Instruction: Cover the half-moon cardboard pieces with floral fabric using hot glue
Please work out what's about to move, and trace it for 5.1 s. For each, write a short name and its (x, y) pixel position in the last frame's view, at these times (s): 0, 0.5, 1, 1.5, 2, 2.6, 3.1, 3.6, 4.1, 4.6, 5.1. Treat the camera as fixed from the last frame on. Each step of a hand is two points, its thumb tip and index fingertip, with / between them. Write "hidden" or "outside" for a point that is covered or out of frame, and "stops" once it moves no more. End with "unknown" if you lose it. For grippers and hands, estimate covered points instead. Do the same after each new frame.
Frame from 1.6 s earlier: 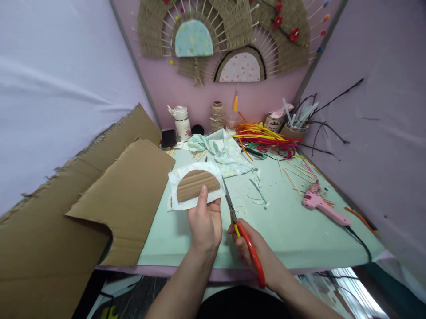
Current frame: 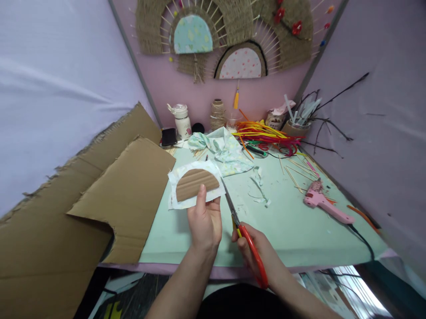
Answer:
half-moon cardboard with floral fabric backing: (197, 183) (201, 185) (204, 186) (205, 186) (209, 188) (210, 190) (209, 188) (212, 190) (213, 190) (211, 190) (214, 194)
red and yellow handled scissors: (238, 225) (239, 223) (241, 222) (242, 222) (243, 221) (245, 223) (246, 225) (248, 225) (251, 226) (254, 230) (255, 230)
left hand: (203, 184)/(195, 174) (208, 186)/(199, 176) (211, 187)/(201, 177) (211, 187)/(201, 177) (216, 190)/(206, 179) (217, 193)/(207, 182) (212, 187)/(205, 177) (215, 190)/(209, 178) (216, 189)/(210, 178) (213, 188)/(205, 176) (216, 192)/(210, 180)
right hand: (237, 233)/(237, 244) (243, 236)/(232, 238) (238, 232)/(237, 239) (238, 228)/(239, 240) (244, 231)/(237, 236) (243, 229)/(241, 240) (249, 236)/(240, 238) (254, 240)/(241, 238) (254, 240)/(246, 241) (247, 242)/(255, 248) (250, 250)/(250, 242)

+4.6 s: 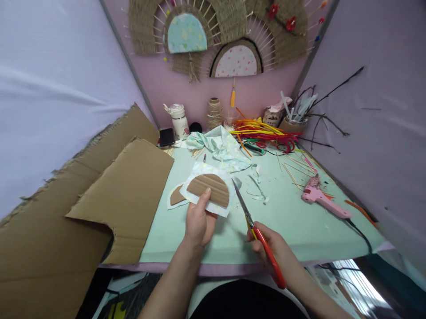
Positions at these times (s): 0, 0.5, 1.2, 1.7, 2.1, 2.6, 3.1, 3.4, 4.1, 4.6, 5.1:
half-moon cardboard with floral fabric backing: (208, 189) (212, 193) (212, 195) (209, 197) (212, 201) (211, 202) (209, 203) (211, 205) (209, 208) (208, 209) (211, 212)
left hand: (210, 187)/(202, 175) (213, 191)/(208, 179) (213, 193)/(209, 181) (206, 192)/(205, 182) (209, 197)/(209, 186) (207, 196)/(208, 186) (204, 196)/(207, 188) (207, 199)/(208, 190) (207, 200)/(210, 193) (204, 199)/(208, 193) (206, 203)/(211, 197)
right hand: (245, 239)/(253, 245) (247, 247)/(248, 239) (250, 248)/(252, 243) (255, 250)/(252, 244) (253, 249)/(253, 245) (251, 252)/(253, 247) (255, 254)/(252, 245) (260, 260)/(253, 246) (256, 261)/(255, 250) (252, 258)/(256, 252) (257, 258)/(252, 248)

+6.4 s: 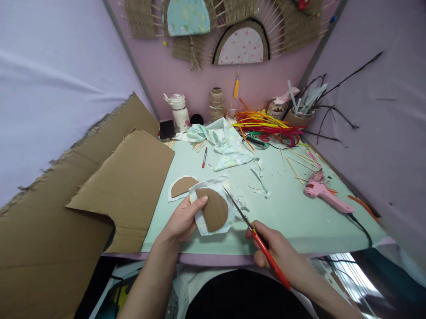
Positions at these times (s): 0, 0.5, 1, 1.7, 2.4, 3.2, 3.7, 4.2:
half-moon cardboard with floral fabric backing: (212, 208) (212, 211) (212, 212) (213, 217) (213, 219) (212, 226) (211, 231) (212, 233)
left hand: (206, 196)/(211, 188) (207, 198)/(213, 190) (207, 197)/(213, 190) (210, 205)/(217, 199) (210, 207)/(217, 201) (211, 207)/(218, 209) (211, 210)/(217, 214) (214, 213)/(220, 219)
right hand: (256, 249)/(252, 242) (256, 255)/(254, 244) (252, 248)/(255, 244) (264, 256)/(258, 247) (264, 258)/(258, 248) (268, 260)/(263, 249) (274, 260)/(271, 254) (278, 261)/(274, 249)

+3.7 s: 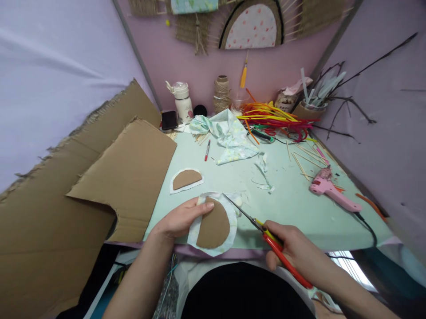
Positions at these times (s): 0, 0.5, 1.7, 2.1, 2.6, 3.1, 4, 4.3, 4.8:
half-moon cardboard with floral fabric backing: (213, 224) (214, 227) (213, 233) (213, 234) (213, 236) (214, 237) (215, 234) (216, 236) (216, 223)
red and yellow handled scissors: (261, 227) (261, 226) (265, 226) (263, 226) (261, 224) (260, 224) (261, 223) (259, 222) (262, 217)
left hand: (213, 203)/(219, 208) (216, 207)/(222, 213) (219, 212)/(222, 219) (220, 214)/(222, 222) (221, 215)/(223, 223) (222, 216)/(225, 224) (221, 212)/(223, 215) (222, 215)/(227, 218) (216, 217)/(222, 209)
right hand: (276, 255)/(273, 250) (279, 256)/(276, 244) (282, 249)/(284, 246) (283, 251)/(279, 244) (277, 253)/(278, 239) (274, 250)/(274, 239) (277, 244)/(276, 240) (276, 247)/(276, 239) (268, 238)/(276, 235)

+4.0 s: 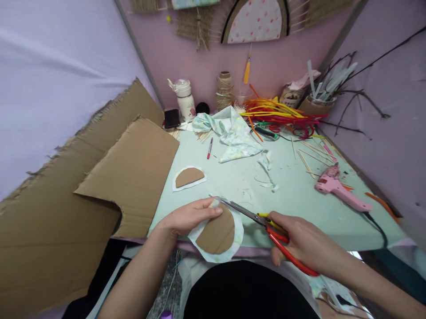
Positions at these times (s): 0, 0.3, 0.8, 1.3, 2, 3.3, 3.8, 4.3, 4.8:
half-moon cardboard with floral fabric backing: (217, 231) (218, 233) (218, 221) (209, 178) (210, 177) (213, 182) stops
red and yellow handled scissors: (264, 222) (262, 221) (264, 215) (249, 206) (252, 209) (260, 212) (264, 216) (266, 219) (270, 221)
left hand: (223, 210)/(225, 214) (224, 213)/(228, 216) (217, 215)/(224, 207) (200, 172)/(204, 162) (211, 175)/(205, 163) (220, 182)/(212, 167) (219, 183)/(214, 168) (219, 186)/(214, 170) (217, 187)/(213, 171)
right hand: (280, 243)/(278, 239) (278, 246)/(279, 238) (271, 237)/(278, 234) (240, 216)/(250, 223) (244, 217)/(248, 224) (249, 225)/(260, 229) (264, 234)/(262, 231) (267, 235)/(267, 235) (273, 248)/(280, 241)

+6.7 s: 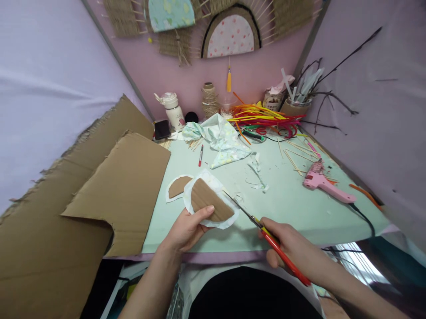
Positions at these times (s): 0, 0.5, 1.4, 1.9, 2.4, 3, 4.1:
half-moon cardboard with floral fabric backing: (210, 200) (211, 200) (213, 205) (215, 207) (216, 207) (218, 211) (223, 216)
left hand: (213, 206)/(212, 188) (210, 202)/(209, 186) (208, 199)/(208, 185) (210, 202)/(210, 187) (210, 202)/(211, 187) (213, 206)/(217, 191) (218, 211)/(221, 196)

